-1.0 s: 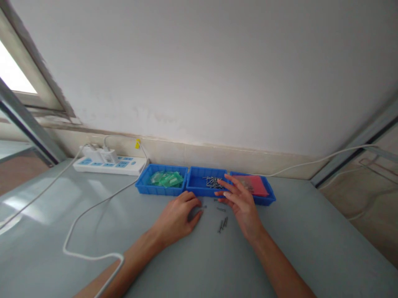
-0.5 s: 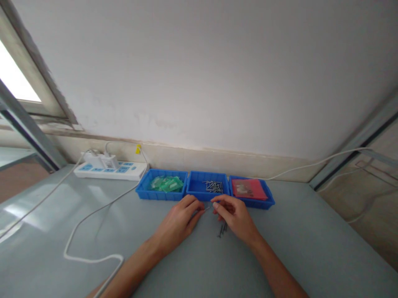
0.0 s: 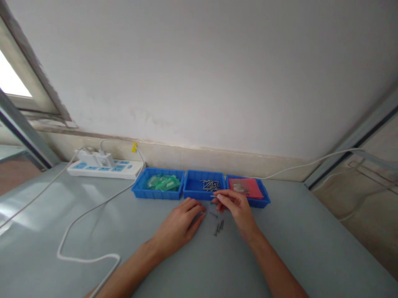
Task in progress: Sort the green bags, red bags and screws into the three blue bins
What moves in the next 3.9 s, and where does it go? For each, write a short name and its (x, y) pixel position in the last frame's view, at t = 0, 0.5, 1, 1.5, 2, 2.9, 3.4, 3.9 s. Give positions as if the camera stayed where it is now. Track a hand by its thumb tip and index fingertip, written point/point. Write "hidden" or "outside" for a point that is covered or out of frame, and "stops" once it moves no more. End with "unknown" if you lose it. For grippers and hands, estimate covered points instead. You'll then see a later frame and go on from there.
small dark screw: (213, 214) (208, 217) (207, 207) (212, 193) hidden hidden hidden hidden
small dark screw: (213, 203) (213, 203) (213, 203) (213, 203) (213, 203) (191, 212) (207, 207) hidden
left hand: (204, 216)/(208, 215) (204, 216)/(205, 220) (202, 209)/(204, 212) (202, 209)/(207, 202) (206, 207)/(208, 212) (189, 211)/(189, 219) (205, 212)/(205, 216) (207, 212)/(211, 211)
right hand: (217, 196)/(214, 194) (224, 192)/(223, 183) (209, 203)/(206, 210) (215, 197)/(212, 193) (226, 189)/(222, 186) (220, 195)/(217, 196) (209, 205)/(206, 211) (227, 189)/(225, 180)

